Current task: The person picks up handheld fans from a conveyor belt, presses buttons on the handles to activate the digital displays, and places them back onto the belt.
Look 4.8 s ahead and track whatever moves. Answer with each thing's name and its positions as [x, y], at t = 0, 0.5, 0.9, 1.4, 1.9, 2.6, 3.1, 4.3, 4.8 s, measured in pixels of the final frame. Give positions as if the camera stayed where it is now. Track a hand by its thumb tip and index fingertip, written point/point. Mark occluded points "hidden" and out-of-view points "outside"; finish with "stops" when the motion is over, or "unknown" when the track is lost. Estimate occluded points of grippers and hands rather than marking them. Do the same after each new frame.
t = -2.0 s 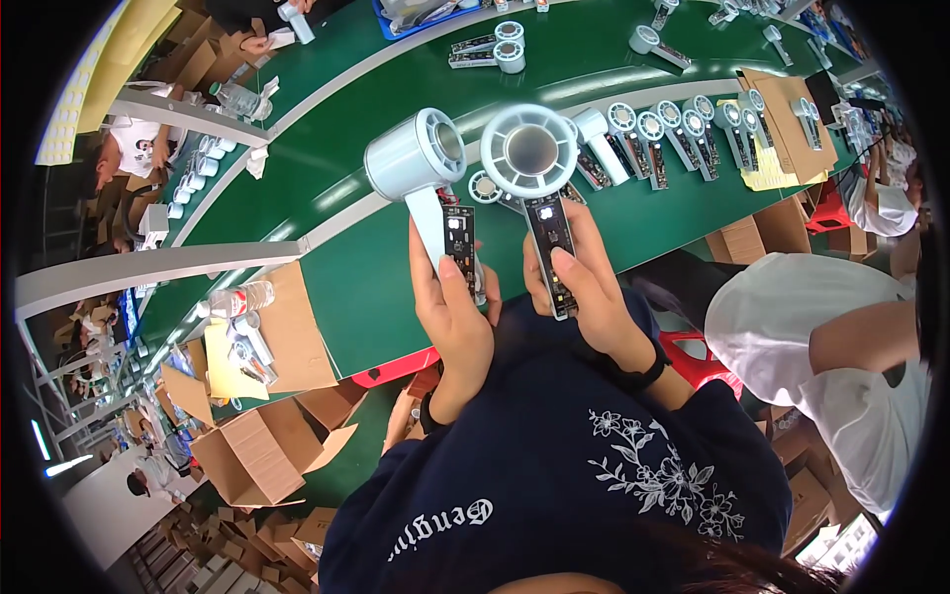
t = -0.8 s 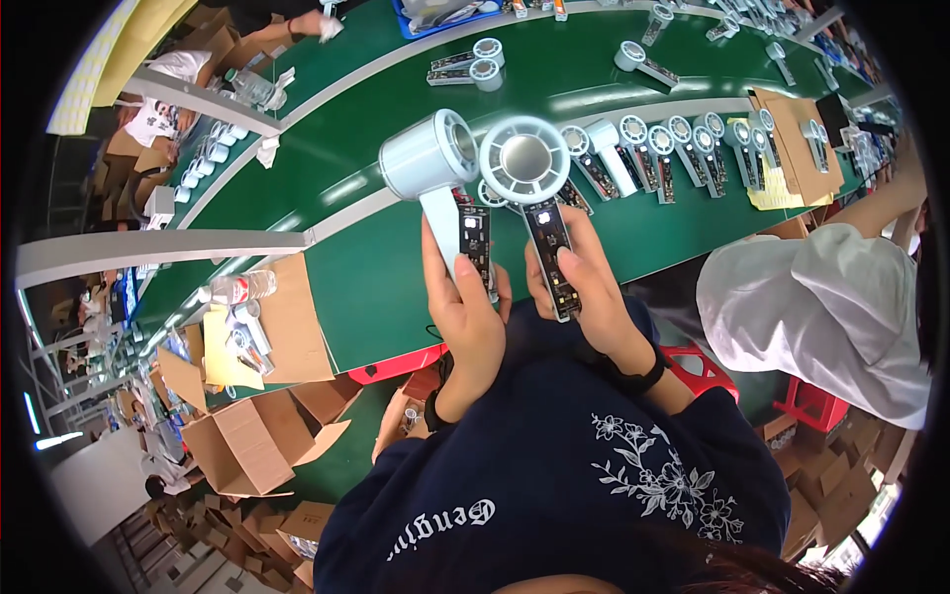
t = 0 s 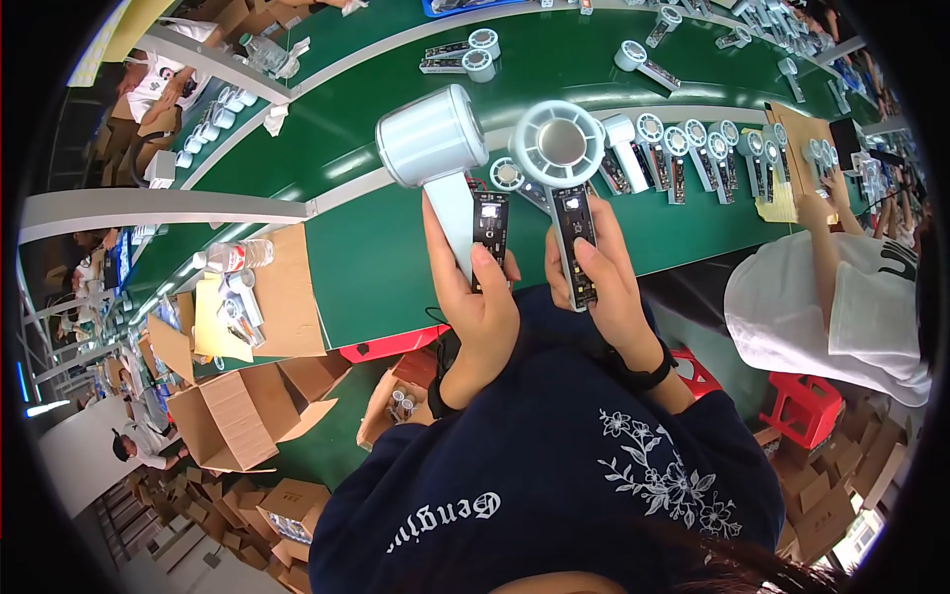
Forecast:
light blue handheld fan: [445, 168] [445, 168] [442, 168] [442, 168] [442, 168] [444, 162] [455, 150] [724, 156] [745, 165]
light blue handheld fan: [566, 183] [564, 184] [566, 184] [562, 181] [568, 180] [583, 173] [591, 169] [702, 277] [724, 267]
right hand: [580, 238]/[561, 205] [575, 243]/[558, 204] [577, 242]/[560, 200] [579, 238]/[558, 193] [583, 237]/[559, 194] [594, 225]/[574, 193] [601, 223]/[586, 185] [699, 297]/[688, 285] [711, 289]/[707, 273]

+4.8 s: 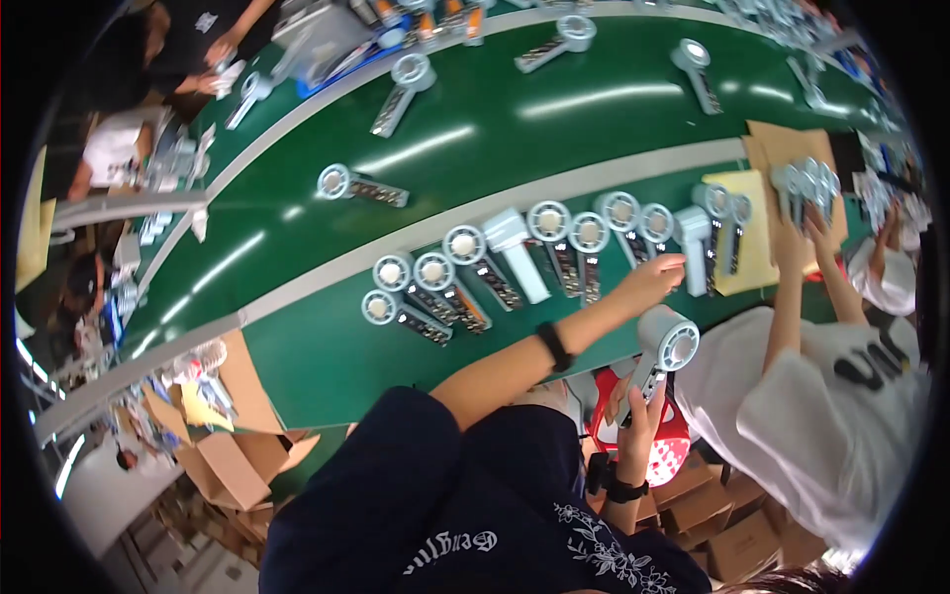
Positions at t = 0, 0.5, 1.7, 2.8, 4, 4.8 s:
light blue handheld fan: [659, 361] [405, 406] [330, 340] stops
light blue handheld fan: [355, 187] [355, 187] [314, 193] [288, 288] hidden [254, 382]
light blue handheld fan: [561, 42] [561, 42] [561, 42] [525, 99] [540, 264] [404, 399]
light blue handheld fan: [405, 88] [405, 88] [405, 88] [405, 88] [377, 78] [294, 413]
left hand: [682, 270]/[683, 261] [348, 252]/[361, 243] [301, 234]/[306, 206] [287, 314]/[277, 278] [390, 105]/[388, 102] [332, 422]/[348, 382]
right hand: [639, 386]/[644, 358] [430, 428]/[431, 405] [690, 141]/[718, 136] [571, 106]/[567, 82] [509, 315]/[527, 278] [467, 409]/[456, 339]

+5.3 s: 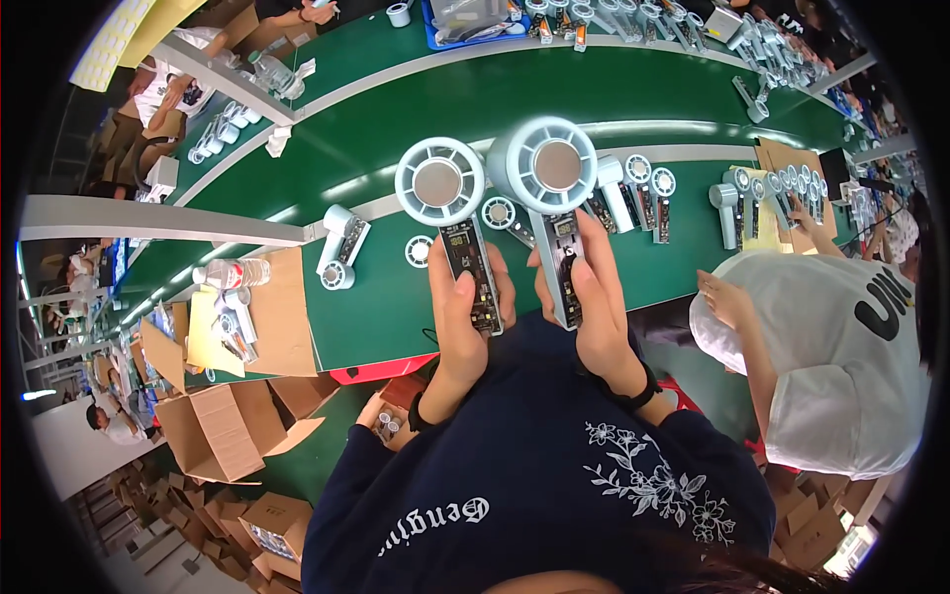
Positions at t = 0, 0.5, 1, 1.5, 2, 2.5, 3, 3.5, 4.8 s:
light blue handheld fan: [551, 203] [563, 208] [563, 205] [563, 202] [567, 207] [566, 203] [578, 197] [663, 175] [688, 197]
light blue handheld fan: [451, 217] [466, 217] [463, 213] [469, 210] [471, 217] [473, 215] [489, 204] [596, 155] [664, 193]
left hand: [463, 271]/[473, 230] [480, 272]/[484, 231] [484, 268]/[493, 238] [484, 264]/[490, 233] [482, 269]/[493, 235] [486, 267]/[497, 237] [484, 245]/[492, 218] [576, 176]/[579, 172] [664, 213]/[658, 206]

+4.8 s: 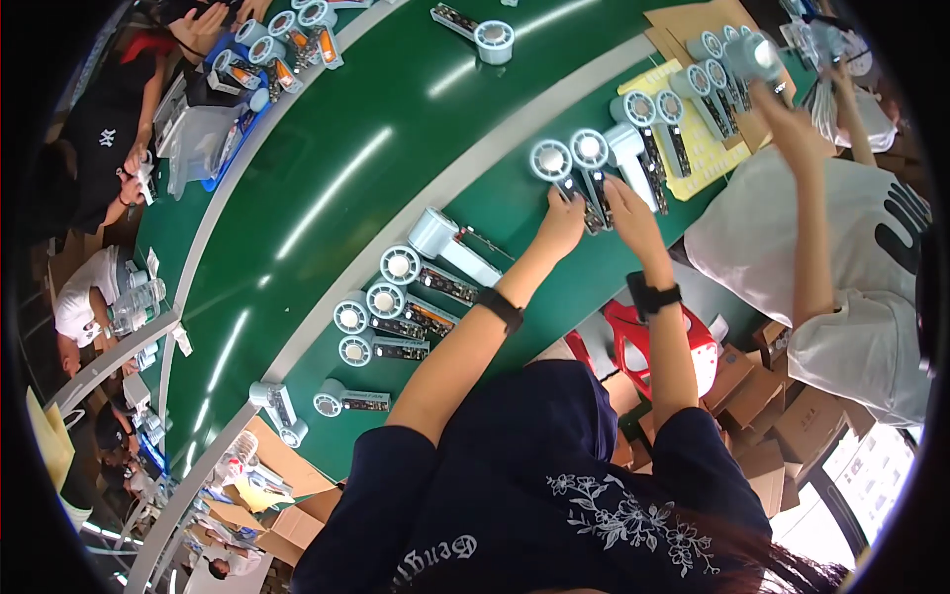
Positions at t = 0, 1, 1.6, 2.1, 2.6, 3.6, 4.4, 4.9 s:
light blue handheld fan: [479, 36] [460, 91] [384, 246] [341, 345] [345, 412] [339, 449] [340, 464] [348, 447]
light blue handheld fan: hidden outside [507, 161] [471, 305] [445, 394] [429, 434] [432, 456] [440, 430]
left hand: [575, 189]/[567, 175] [429, 100]/[439, 83] [385, 292]/[391, 254] [363, 392]/[369, 333] [378, 462]/[387, 413] [381, 486]/[367, 436] [387, 496]/[376, 450] [375, 468]/[381, 435]
right hand: [608, 182]/[605, 171] [494, 24]/[519, 14] [557, 204]/[517, 205] [507, 348]/[476, 301] [478, 435]/[450, 383] [468, 472]/[434, 415] [469, 491]/[435, 436] [471, 451]/[446, 415]

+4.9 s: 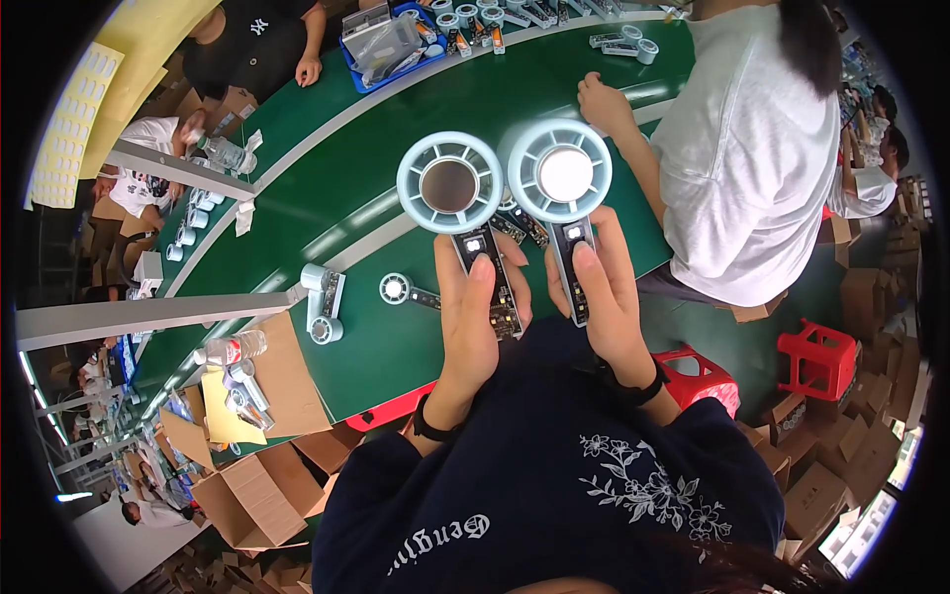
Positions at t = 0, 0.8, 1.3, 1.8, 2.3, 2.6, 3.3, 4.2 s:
light blue handheld fan: [407, 293] [407, 293] [407, 293] [407, 293] [407, 293] [407, 293] [407, 293] [441, 290]
light blue handheld fan: [327, 313] [327, 313] [327, 313] [327, 313] [327, 313] [327, 313] [327, 313] [348, 344]
light blue handheld fan: [463, 220] [489, 206] [486, 212] [511, 190] [590, 159] [592, 170] [604, 192] [604, 192]
light blue handheld fan: [566, 209] [577, 206] [578, 210] [588, 191] [632, 168] [628, 168] [625, 178] [625, 178]
left hand: [477, 256]/[490, 236] [498, 254]/[508, 222] [504, 254]/[514, 224] [526, 242]/[533, 219] [579, 220]/[574, 206] [596, 219]/[585, 212] [515, 325]/[528, 314] [345, 324]/[355, 318]
right hand: [585, 242]/[561, 221] [577, 252]/[576, 212] [587, 251]/[582, 203] [602, 239]/[583, 209] [625, 225]/[611, 203] [618, 217]/[615, 201] [544, 262]/[535, 252] [471, 335]/[469, 312]

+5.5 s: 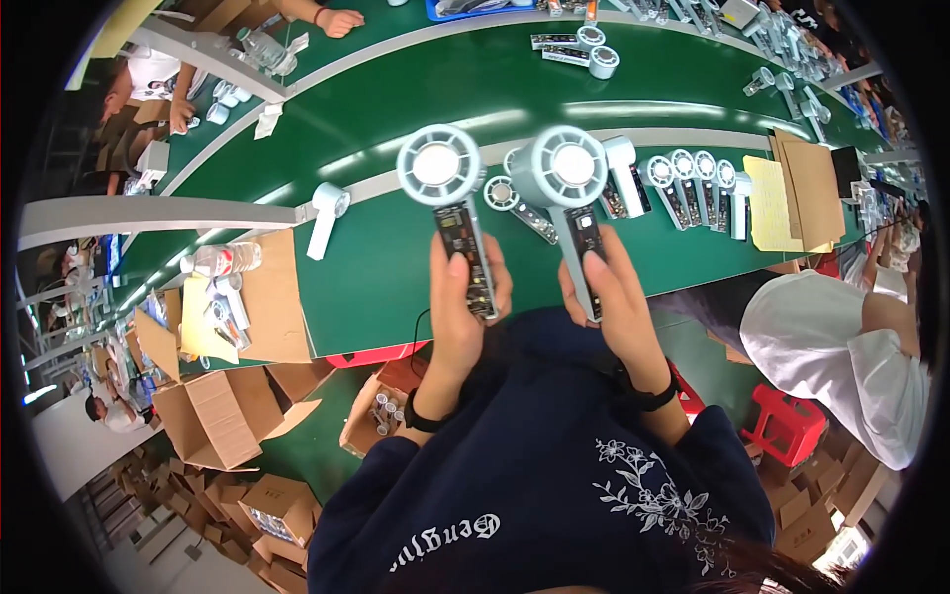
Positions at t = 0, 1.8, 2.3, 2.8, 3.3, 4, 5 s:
light blue handheld fan: [573, 200] [578, 203] [580, 202] [583, 204] [585, 202] [693, 221] [674, 194]
light blue handheld fan: [450, 200] [478, 203] [479, 204] [478, 208] [470, 211] [502, 202] [605, 169]
left hand: [457, 253]/[481, 233] [495, 271]/[495, 217] [499, 267]/[499, 214] [488, 253]/[501, 204] [484, 268]/[491, 207] [507, 243]/[507, 195] [578, 196]/[583, 200]
right hand: [582, 258]/[565, 241] [596, 265]/[567, 243] [596, 261]/[567, 239] [602, 252]/[575, 238] [585, 261]/[575, 235] [675, 262]/[679, 217] [673, 220]/[663, 218]

